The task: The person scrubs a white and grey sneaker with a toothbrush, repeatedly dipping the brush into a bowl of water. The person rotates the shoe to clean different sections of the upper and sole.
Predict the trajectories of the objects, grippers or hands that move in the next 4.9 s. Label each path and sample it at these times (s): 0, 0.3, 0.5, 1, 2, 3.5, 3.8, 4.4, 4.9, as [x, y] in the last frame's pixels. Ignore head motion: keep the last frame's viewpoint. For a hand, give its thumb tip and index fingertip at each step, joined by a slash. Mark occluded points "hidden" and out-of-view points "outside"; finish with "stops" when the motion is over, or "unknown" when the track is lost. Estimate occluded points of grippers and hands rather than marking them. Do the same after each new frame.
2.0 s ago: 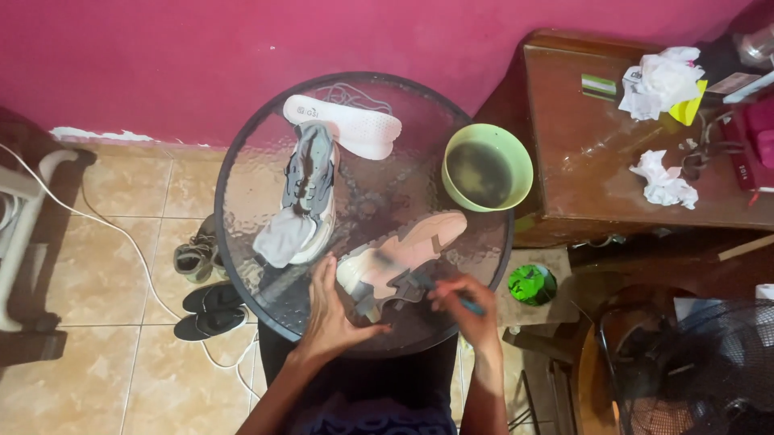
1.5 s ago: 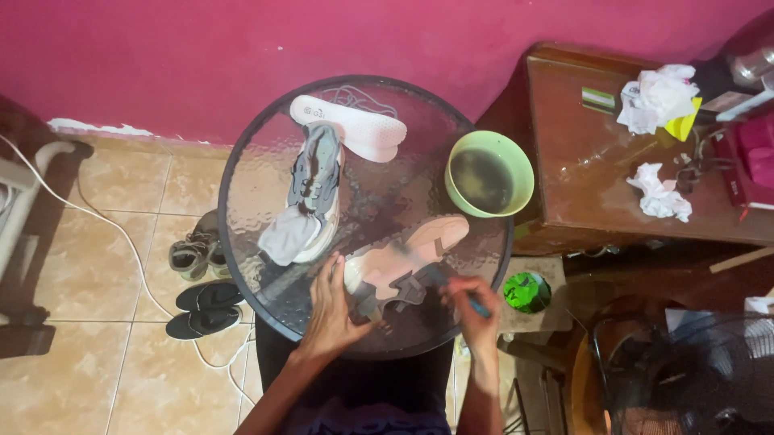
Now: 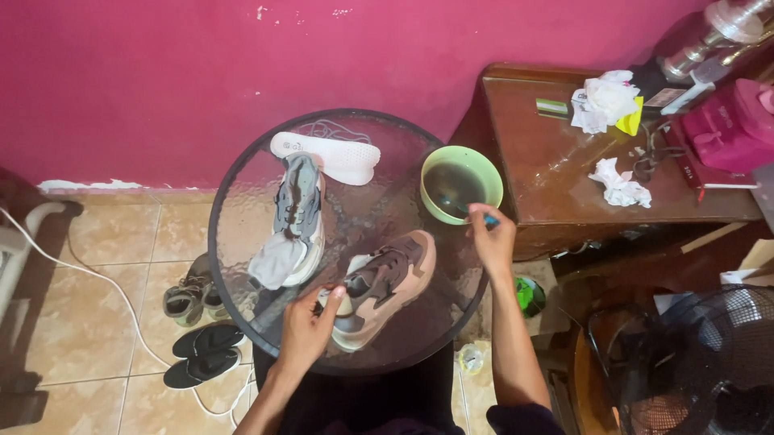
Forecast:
white and grey sneaker: [383, 288] [370, 275] [374, 277] [360, 266] [360, 269] [357, 270] [359, 269] [366, 275] [365, 272]
blue toothbrush: [469, 213] [479, 225] [484, 230] [488, 231] [396, 304] [408, 304] [400, 304] [427, 294] [482, 231]
left hand: [341, 293]/[346, 291] [314, 276]/[332, 283] [323, 288]/[325, 283] [306, 282]/[315, 273] [310, 289]/[317, 285] [308, 287]/[318, 284] [294, 291]/[309, 278] [365, 331]/[318, 269] [359, 323]/[316, 272]
right hand: [478, 207]/[470, 209] [487, 225]/[480, 221] [490, 231]/[483, 226] [496, 234]/[488, 230] [414, 299]/[414, 301] [419, 306]/[423, 304] [405, 306]/[411, 300] [439, 297]/[441, 294] [488, 240]/[482, 233]

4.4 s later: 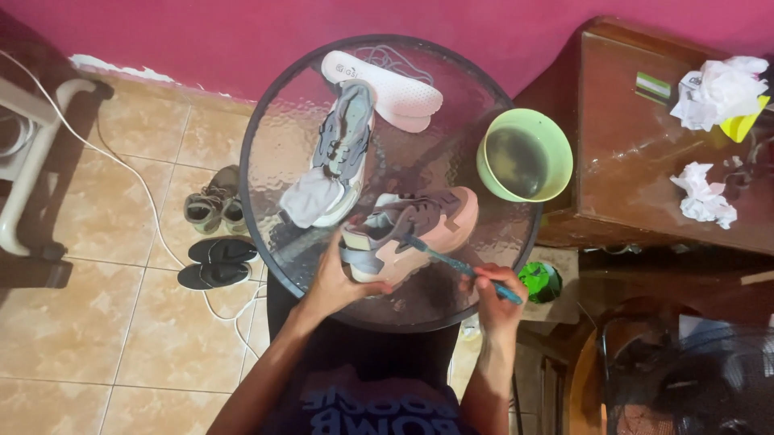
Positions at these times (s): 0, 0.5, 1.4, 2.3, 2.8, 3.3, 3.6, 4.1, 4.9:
white and grey sneaker: [406, 234] [404, 231] [399, 224] stops
blue toothbrush: [464, 268] [546, 216] [441, 271] [535, 227] [438, 262] [438, 263] [428, 262] [430, 261] [420, 258]
left hand: [394, 293]/[355, 217] [389, 283]/[352, 218] [378, 268]/[346, 226] [378, 261]/[347, 229] [376, 264]/[344, 225] [382, 284]/[347, 226] [380, 289]/[347, 226] [383, 286]/[348, 224] [384, 281]/[349, 223]
right hand: [477, 274]/[479, 271] [550, 228]/[545, 217] [446, 274]/[454, 270] [550, 245]/[545, 236] [452, 257]/[452, 257] [455, 260]/[452, 262] [441, 263]/[440, 264] [455, 256]/[454, 259] [448, 250]/[443, 255]

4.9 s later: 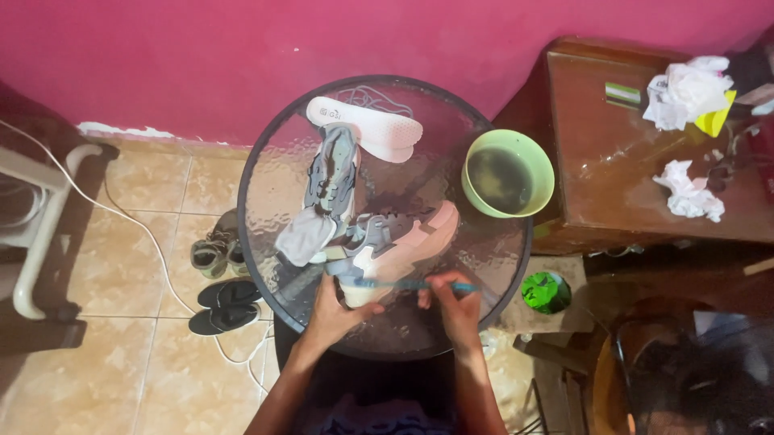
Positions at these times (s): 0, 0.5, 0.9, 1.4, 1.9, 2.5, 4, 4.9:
blue toothbrush: [415, 284] [443, 269] [445, 283] [432, 289] [432, 285] [424, 289] [468, 267] [489, 240]
right hand: [441, 274]/[437, 279] [456, 264]/[452, 266] [471, 268]/[469, 272] [449, 283]/[446, 283] [442, 280]/[441, 280] [446, 278]/[444, 281] [495, 258]/[494, 264] [508, 242]/[504, 246]

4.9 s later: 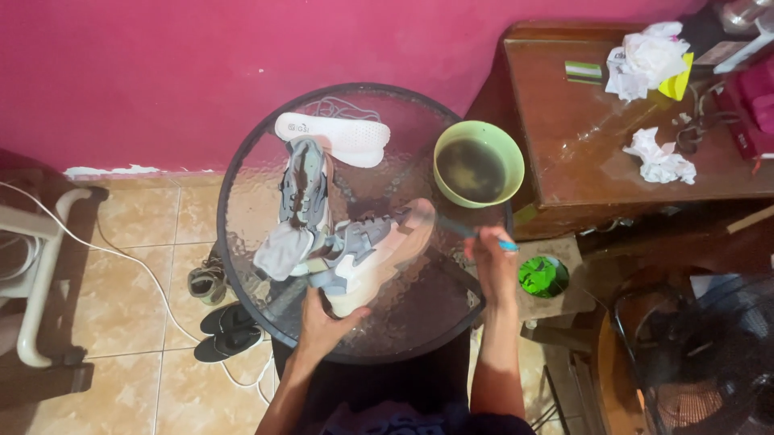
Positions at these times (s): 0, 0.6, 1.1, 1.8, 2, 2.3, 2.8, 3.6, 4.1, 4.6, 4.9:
white and grey sneaker: [374, 255] [392, 268] [406, 277] [419, 296] [418, 297] [422, 301] [419, 299] [419, 298] [415, 301] [409, 293] [415, 300]
blue toothbrush: [466, 231] [477, 238] [473, 239] [488, 279] [487, 269] [455, 288] [487, 272] [441, 303] [424, 307] [421, 307] [421, 324]
left hand: [367, 312]/[330, 270] [385, 327]/[345, 270] [383, 333]/[365, 282] [357, 325]/[383, 303] [357, 326]/[385, 304] [361, 327]/[388, 307] [362, 326]/[388, 308] [375, 329]/[390, 308] [363, 326]/[351, 319] [367, 320]/[339, 308] [362, 322]/[349, 298]
right hand: [485, 231]/[481, 235] [499, 233]/[498, 240] [486, 239]/[486, 246] [504, 270]/[502, 275] [500, 269]/[494, 273] [479, 275]/[470, 278] [494, 274]/[492, 284] [444, 301]/[445, 310] [427, 311]/[438, 313] [418, 319]/[426, 321] [435, 320]/[436, 325]

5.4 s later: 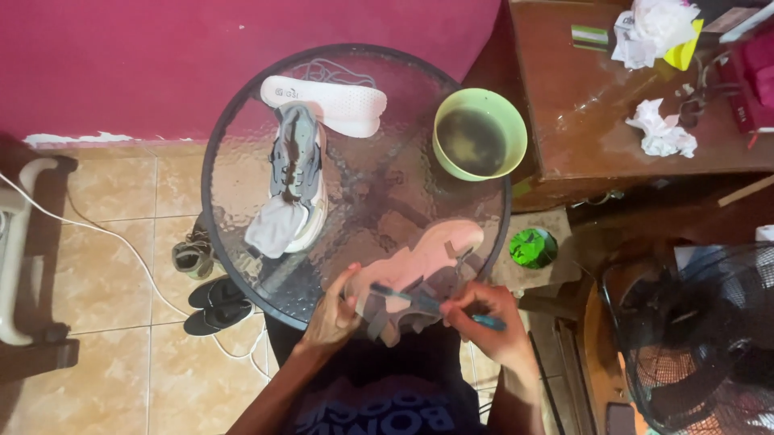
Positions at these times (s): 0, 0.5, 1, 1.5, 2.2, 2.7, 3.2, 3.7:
white and grey sneaker: [414, 279] [416, 277] [413, 270] [415, 269] [393, 241] [365, 223] stops
blue toothbrush: [437, 307] [444, 325] [471, 298] [488, 272] [488, 257] [432, 246] [421, 242] [410, 246]
left hand: [358, 299]/[354, 267] [353, 298]/[361, 288] [359, 293]/[359, 270] [353, 301]/[362, 278] [380, 295]/[335, 247] [367, 278]/[349, 261] stops
right hand: [453, 301]/[455, 312] [473, 312]/[467, 318] [484, 294]/[483, 296] [497, 278]/[494, 287] [491, 262]/[494, 271] [440, 259]/[447, 266] [428, 251]/[430, 255] [413, 250]/[421, 257]

